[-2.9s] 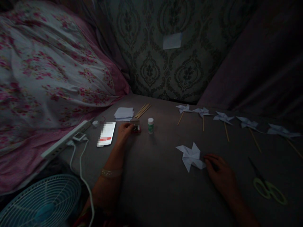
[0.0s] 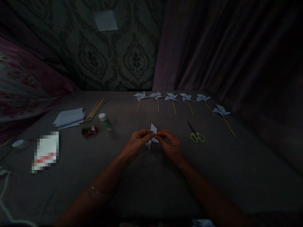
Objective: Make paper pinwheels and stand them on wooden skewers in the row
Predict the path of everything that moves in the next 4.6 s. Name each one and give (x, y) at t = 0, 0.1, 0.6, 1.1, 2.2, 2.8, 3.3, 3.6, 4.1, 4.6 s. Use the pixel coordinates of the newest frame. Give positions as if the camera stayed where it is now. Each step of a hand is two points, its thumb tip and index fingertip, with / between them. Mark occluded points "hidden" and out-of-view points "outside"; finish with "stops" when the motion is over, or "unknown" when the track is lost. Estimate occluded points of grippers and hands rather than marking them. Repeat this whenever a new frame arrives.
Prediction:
white paper pinwheel: (153, 137) (153, 137) (153, 137) (152, 137) (150, 133) (133, 127) stops
left hand: (155, 135)/(156, 135) (155, 135)/(156, 135) (142, 131)/(141, 132) (148, 134)/(146, 131) unknown
right hand: (155, 137)/(154, 138) (155, 137)/(154, 139) (162, 130)/(163, 130) (161, 132)/(162, 132) (152, 142)/(152, 143) (137, 138)/(135, 140) (135, 134)/(135, 135) (136, 133)/(136, 134) stops

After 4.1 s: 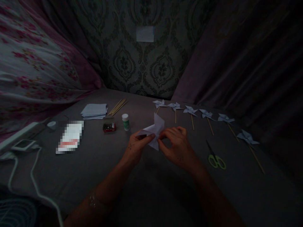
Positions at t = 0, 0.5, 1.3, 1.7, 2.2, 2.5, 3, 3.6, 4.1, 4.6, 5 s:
right hand: (160, 139)/(160, 141) (160, 139)/(160, 141) (158, 140)/(158, 142) (156, 142)/(156, 143) (156, 138)/(155, 138) (155, 137)/(153, 137) (156, 136)/(155, 136) (157, 136)/(156, 136) (157, 136)/(156, 137) stops

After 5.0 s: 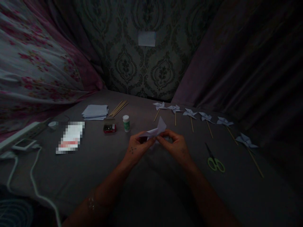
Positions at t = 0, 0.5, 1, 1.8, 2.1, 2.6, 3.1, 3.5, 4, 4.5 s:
white paper pinwheel: (156, 132) (158, 133) (157, 139) (156, 142) stops
left hand: (157, 138)/(155, 135) (157, 138)/(155, 135) (159, 140)/(157, 137) (158, 143)/(156, 141) (158, 143)/(156, 142) stops
right hand: (158, 137)/(159, 138) (157, 136)/(161, 130) (157, 139)/(156, 137) (157, 142)/(157, 141) stops

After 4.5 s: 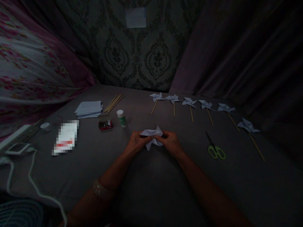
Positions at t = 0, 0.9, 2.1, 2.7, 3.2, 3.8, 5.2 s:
white paper pinwheel: (153, 137) (154, 132) (156, 138) (156, 138) (154, 131) (153, 131) (154, 134)
left hand: (155, 137)/(154, 138) (154, 133)/(153, 132) (153, 138)/(156, 135) (153, 138)/(156, 136) (152, 134)/(152, 131) (152, 129)/(151, 131) (156, 130)/(153, 135)
right hand: (154, 136)/(154, 136) (155, 133)/(154, 133) (161, 136)/(156, 135) (161, 136)/(156, 135) (156, 135)/(156, 130) (156, 130)/(154, 130) (155, 135)/(154, 132)

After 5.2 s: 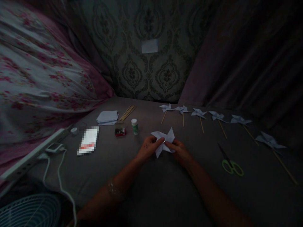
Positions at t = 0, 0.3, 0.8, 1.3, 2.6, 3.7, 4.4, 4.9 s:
white paper pinwheel: (164, 142) (168, 138) (171, 137) (171, 136) (173, 135) (188, 113) (186, 121) (190, 123)
wooden skewer: hidden hidden hidden hidden (134, 95) (161, 132) (169, 133) (172, 136)
small metal thumbtack: (164, 143) (169, 138) (171, 138) hidden hidden hidden hidden hidden
left hand: (166, 137)/(163, 142) (133, 110)/(135, 120) (119, 111)/(118, 114) (123, 115)/(123, 115) (133, 100)/(133, 101) (161, 138)/(161, 138) (165, 141)/(166, 144) (167, 143)/(167, 147)
right hand: (165, 142)/(164, 140) (170, 139)/(170, 137) (171, 138)/(172, 137) (172, 136)/(172, 136) (174, 135)/(174, 135) (190, 112)/(187, 113) (186, 114)/(183, 118) (187, 116)/(186, 121)

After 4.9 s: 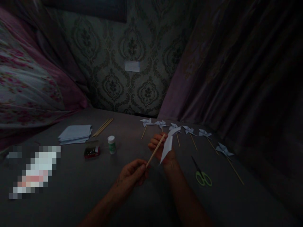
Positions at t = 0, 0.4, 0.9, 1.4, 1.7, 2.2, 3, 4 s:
white paper pinwheel: (169, 143) (169, 141) (169, 142) (170, 141) (170, 142) (169, 141) (164, 131) (157, 133)
wooden skewer: (152, 156) (153, 157) (154, 158) (154, 158) (154, 158) (154, 158) (149, 157) (146, 157)
right hand: (166, 136)/(165, 140) (167, 135)/(165, 139) (165, 134)/(165, 140) (166, 134)/(164, 140) (167, 135)/(165, 139) (168, 134)/(165, 137) (162, 135)/(161, 133) (157, 133)/(158, 132)

